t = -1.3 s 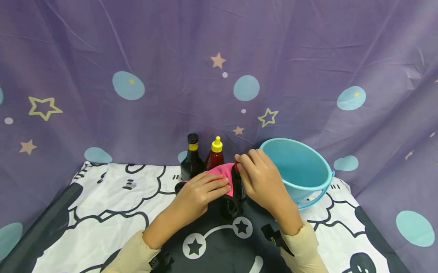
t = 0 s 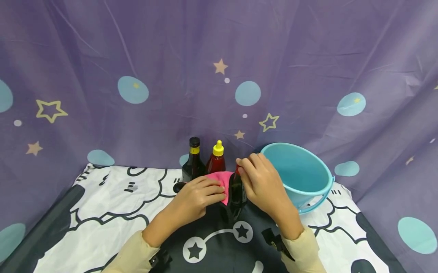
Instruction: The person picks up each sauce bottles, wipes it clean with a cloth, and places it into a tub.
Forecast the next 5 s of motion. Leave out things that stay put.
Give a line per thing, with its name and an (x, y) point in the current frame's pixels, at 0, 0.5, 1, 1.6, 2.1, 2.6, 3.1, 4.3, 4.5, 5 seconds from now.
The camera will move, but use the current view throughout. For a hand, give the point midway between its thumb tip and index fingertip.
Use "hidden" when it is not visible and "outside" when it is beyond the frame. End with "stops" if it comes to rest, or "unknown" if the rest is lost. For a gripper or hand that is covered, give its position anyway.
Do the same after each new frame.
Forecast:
pink cloth with black trim: (220, 186) (219, 186) (219, 188) (213, 195) (209, 199) (208, 199) (209, 201) (222, 181) stops
left hand: (213, 195) (211, 196) (210, 197) (209, 202) (208, 206) (208, 211) (207, 201) (221, 188) stops

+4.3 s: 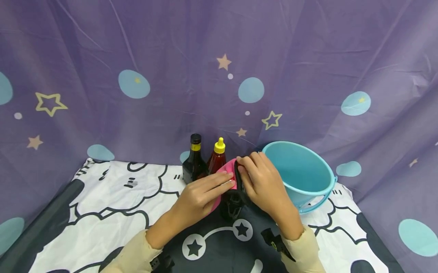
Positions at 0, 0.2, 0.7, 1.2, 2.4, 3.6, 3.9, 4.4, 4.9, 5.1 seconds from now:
pink cloth with black trim: (224, 180) (225, 178) (225, 177) (225, 178) (223, 180) (220, 182) (218, 185) stops
left hand: (223, 186) (225, 188) (225, 188) (224, 189) (218, 192) (215, 193) (213, 194) stops

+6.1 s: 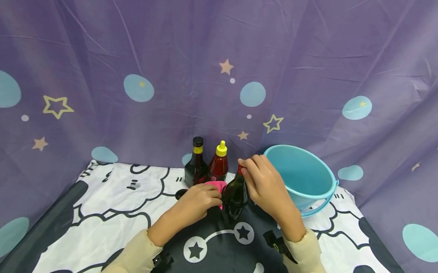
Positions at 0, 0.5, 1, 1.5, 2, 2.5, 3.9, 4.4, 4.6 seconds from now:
pink cloth with black trim: (215, 193) (212, 195) (211, 196) (213, 194) (211, 181) (212, 172) (224, 177) stops
left hand: (211, 202) (211, 207) (210, 209) (208, 201) (201, 180) (199, 172) (220, 187) stops

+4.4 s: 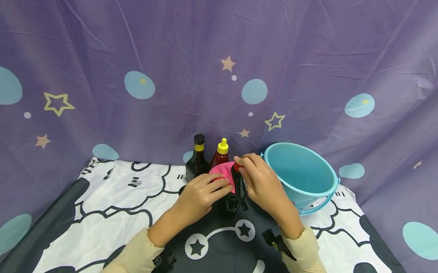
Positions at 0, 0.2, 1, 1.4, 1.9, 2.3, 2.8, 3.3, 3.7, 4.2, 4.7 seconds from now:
pink cloth with black trim: (224, 177) (223, 177) (220, 181) (220, 181) (219, 182) (217, 184) (214, 188) (210, 194) (207, 197) (207, 197) (205, 180)
left hand: (221, 188) (220, 188) (216, 191) (216, 191) (213, 192) (212, 193) (210, 195) (209, 200) (210, 207) (208, 206) (201, 175)

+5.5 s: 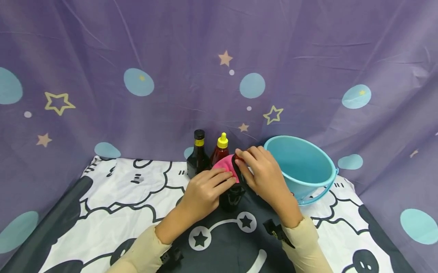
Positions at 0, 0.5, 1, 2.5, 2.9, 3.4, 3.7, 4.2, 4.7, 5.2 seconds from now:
pink cloth with black trim: (226, 170) (226, 171) (226, 170) (223, 173) (223, 173) (221, 174) (219, 176) (219, 177) (215, 181) (212, 191)
left hand: (223, 181) (224, 181) (224, 182) (222, 187) (222, 186) (219, 187) (218, 187) (216, 188) (214, 191) (215, 197)

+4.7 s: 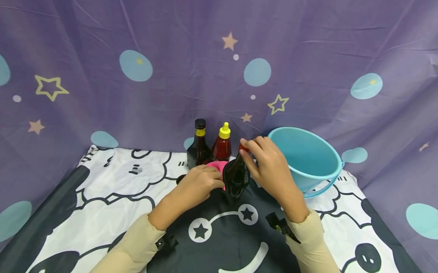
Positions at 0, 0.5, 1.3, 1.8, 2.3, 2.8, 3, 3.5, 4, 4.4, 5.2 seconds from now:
pink cloth with black trim: (217, 174) (213, 184) (205, 182) (214, 157) (232, 156) (231, 157) (230, 158) (229, 161) (225, 164) (223, 166) (221, 170)
left hand: (215, 184) (216, 190) (202, 169) (195, 145) (230, 172) (226, 170) (227, 170) (225, 173) (219, 175) (219, 176) (216, 179)

